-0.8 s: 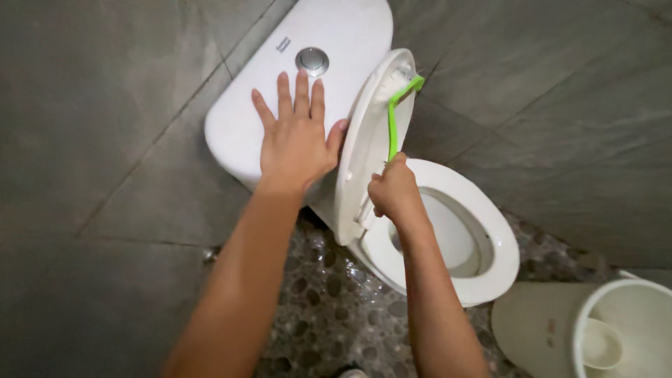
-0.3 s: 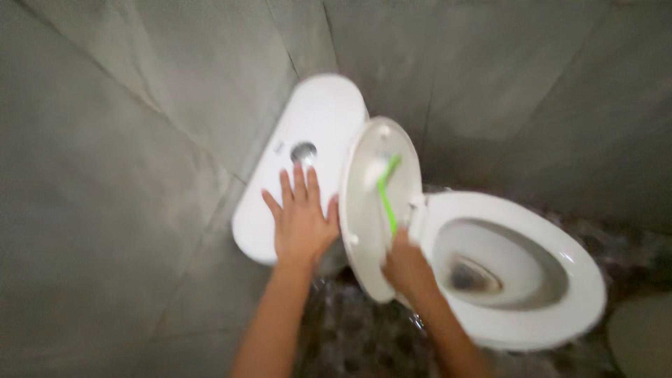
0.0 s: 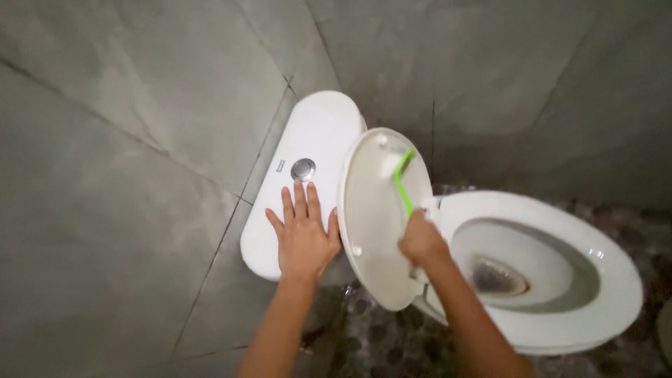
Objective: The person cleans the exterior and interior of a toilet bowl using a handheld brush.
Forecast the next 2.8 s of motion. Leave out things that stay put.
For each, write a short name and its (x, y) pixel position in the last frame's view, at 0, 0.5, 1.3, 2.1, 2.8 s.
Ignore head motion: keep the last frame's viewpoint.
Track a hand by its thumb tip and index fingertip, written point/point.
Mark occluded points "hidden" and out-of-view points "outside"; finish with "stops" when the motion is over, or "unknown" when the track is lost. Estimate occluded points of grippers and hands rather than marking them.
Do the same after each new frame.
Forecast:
green toilet brush: (401, 188) (413, 186) (403, 226) (395, 236) (399, 237)
left hand: (334, 212)/(307, 184) (335, 223)/(313, 192) (332, 224)/(309, 196) (331, 228)/(309, 196) (338, 231)/(317, 199)
right hand: (410, 243)/(416, 231) (416, 243)/(422, 231) (416, 276)/(427, 254) (417, 281)/(421, 258) (430, 290)/(429, 268)

